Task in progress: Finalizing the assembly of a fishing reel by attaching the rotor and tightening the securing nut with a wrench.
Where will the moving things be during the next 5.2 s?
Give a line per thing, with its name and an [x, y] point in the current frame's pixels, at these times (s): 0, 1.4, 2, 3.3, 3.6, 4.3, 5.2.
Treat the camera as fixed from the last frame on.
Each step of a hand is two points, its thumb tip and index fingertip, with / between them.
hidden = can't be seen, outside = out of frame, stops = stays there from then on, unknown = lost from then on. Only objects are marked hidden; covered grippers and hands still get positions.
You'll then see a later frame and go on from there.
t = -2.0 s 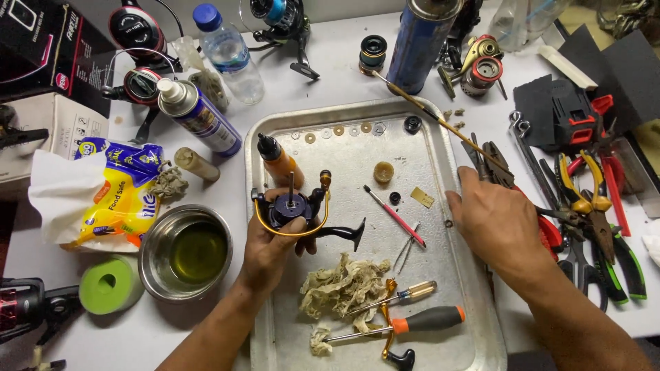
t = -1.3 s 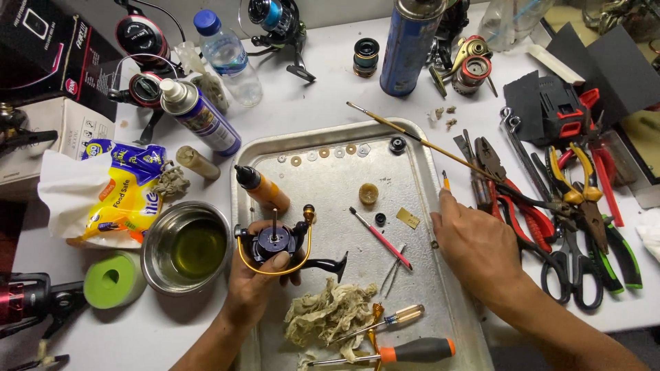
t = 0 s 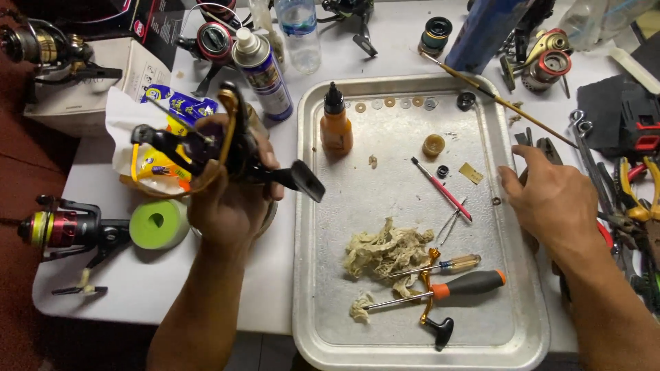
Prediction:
black spinning reel with gold bail: [222, 147] [375, 220] [371, 224] [374, 235] [377, 239] stops
small metal rotor nut: [496, 201] [442, 188] [389, 203] hidden hidden hidden hidden
left hand: [221, 165]/[228, 127] [378, 242]/[382, 211] [371, 243]/[385, 212] [384, 255]/[389, 212] [390, 259]/[394, 218] [392, 262]/[396, 221] [392, 264]/[397, 223]
right hand: [503, 169]/[520, 152] [449, 205]/[444, 194] [421, 209]/[400, 193] [406, 240]/[402, 222] [398, 242]/[397, 226] [400, 245]/[402, 232] [397, 248]/[402, 232]

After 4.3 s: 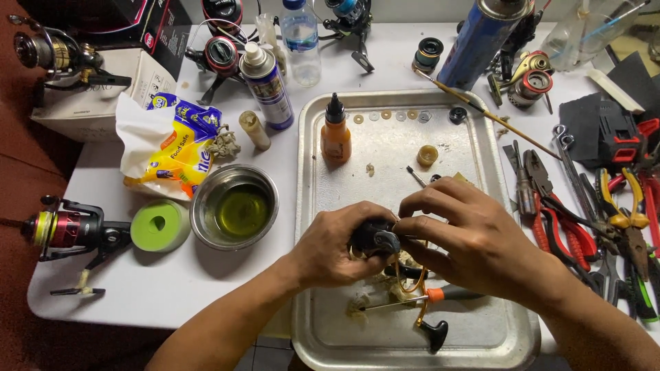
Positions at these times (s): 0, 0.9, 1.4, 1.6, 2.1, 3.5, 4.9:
black spinning reel with gold bail: [375, 239] [376, 240] [374, 240] [374, 239] [376, 238] [355, 207] [343, 199]
left hand: [388, 259]/[392, 220] [389, 261]/[393, 222] [389, 261]/[393, 222] [390, 258]/[392, 221] [388, 256]/[392, 220] [370, 225]/[362, 191] [357, 217]/[347, 186]
right hand: [397, 241]/[398, 228] [394, 244]/[398, 228] [397, 248]/[395, 231] [396, 248]/[398, 228] [394, 238]/[400, 225] [467, 193]/[475, 170] [573, 174]/[581, 185]

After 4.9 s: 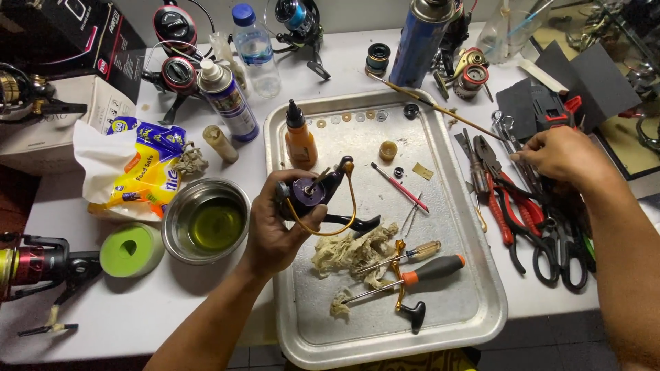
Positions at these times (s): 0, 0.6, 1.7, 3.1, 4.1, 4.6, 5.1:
black spinning reel with gold bail: [308, 195] [328, 209] [333, 247] [333, 239] [330, 230] [337, 249] [330, 231]
chrome offset ring wrench: [525, 167] [583, 115] [408, 222] [410, 220] [408, 222] [411, 219] [409, 224]
left hand: [322, 210]/[311, 183] [333, 233]/[324, 190] [322, 231]/[353, 213] [334, 232]/[349, 220] [331, 232]/[342, 213] [336, 236]/[347, 233] [333, 234]/[342, 213]
right hand: [516, 152]/[525, 162] [591, 106]/[567, 120] [392, 235]/[373, 230] [387, 235]/[379, 234] [387, 233]/[381, 231] [390, 239]/[388, 233] [386, 238]/[384, 239]

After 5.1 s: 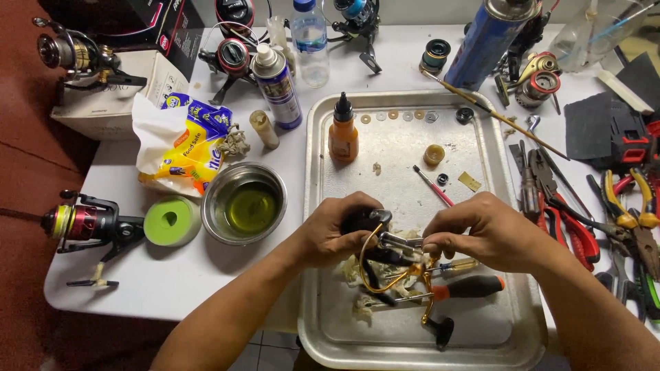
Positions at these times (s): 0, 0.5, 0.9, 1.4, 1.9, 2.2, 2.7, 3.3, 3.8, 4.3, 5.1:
black spinning reel with gold bail: [369, 235] [371, 255] [372, 241] [373, 273] [360, 266] [359, 261] [361, 224] [374, 221] [377, 228] [379, 269] [376, 234]
chrome offset ring wrench: [454, 239] [455, 235] [454, 242] [448, 246] [451, 250] [445, 259] [496, 203] [541, 165] [471, 182] [452, 202] [468, 189]
left hand: [373, 239]/[382, 218] [372, 238]/[387, 239] [367, 236]/[382, 221] [384, 243]/[383, 268] [374, 229]/[390, 255] [363, 224]/[382, 243] [351, 200]/[375, 207] [377, 236]/[381, 202] [380, 253]/[381, 207] [372, 278]/[398, 253] [378, 260]/[377, 213]
right hand: [427, 250]/[423, 251] [431, 253]/[433, 247] [426, 252]/[423, 251] [424, 271]/[427, 262] [419, 269]/[427, 259] [416, 276]/[427, 265] [476, 216]/[461, 204] [572, 139]/[542, 157] [484, 166]/[463, 177] [463, 182]/[444, 202] [480, 173]/[464, 185]

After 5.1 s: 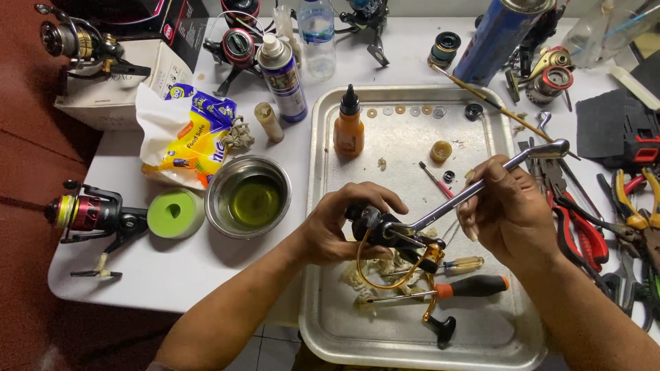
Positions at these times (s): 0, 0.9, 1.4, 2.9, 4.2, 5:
black spinning reel with gold bail: [384, 231] [397, 269] [400, 276] [390, 254] [392, 257] [385, 266]
chrome offset ring wrench: [478, 187] [464, 195] [461, 200] [482, 194] [547, 196] [530, 196]
left hand: [385, 257]/[385, 209] [389, 290]/[412, 263] [392, 303]/[409, 275] [392, 279]/[408, 246] [393, 284]/[416, 252] [381, 296]/[408, 267]
right hand: [492, 170]/[474, 183] [469, 180]/[452, 198] [464, 185]/[450, 203] [489, 181]/[471, 192] [584, 164]/[544, 181] [554, 170]/[527, 188]

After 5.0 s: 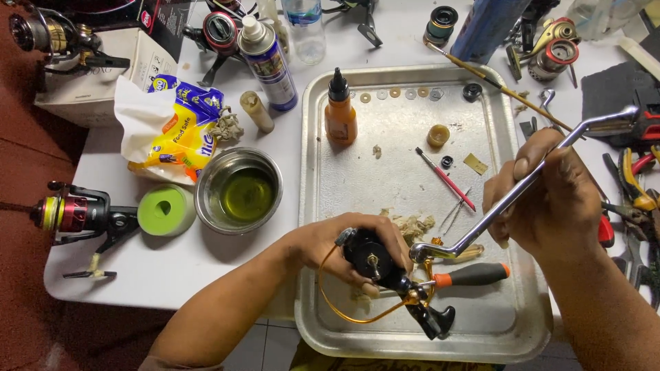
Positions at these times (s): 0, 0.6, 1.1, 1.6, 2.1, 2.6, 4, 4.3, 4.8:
black spinning reel with gold bail: [374, 262] [368, 258] [382, 255] [382, 261] [383, 273] [380, 258] [374, 259] [379, 259] [380, 254]
chrome offset ring wrench: [526, 183] [519, 182] [515, 190] [471, 189] [455, 191] [468, 188] [520, 197] [484, 193] [475, 187]
left hand: [371, 293]/[398, 261] [363, 292]/[392, 260] [379, 281]/[404, 253] [377, 288]/[398, 261] [375, 301]/[394, 275] [374, 282]/[398, 251] [367, 281]/[393, 259] [367, 280]/[400, 257] [374, 276]/[398, 247]
right hand: [553, 154]/[523, 175] [544, 155]/[515, 174] [538, 165]/[513, 183] [478, 175]/[464, 186] [460, 176]/[447, 187] [472, 171]/[461, 185] [553, 166]/[521, 184] [488, 184]/[474, 192] [476, 174]/[464, 185]

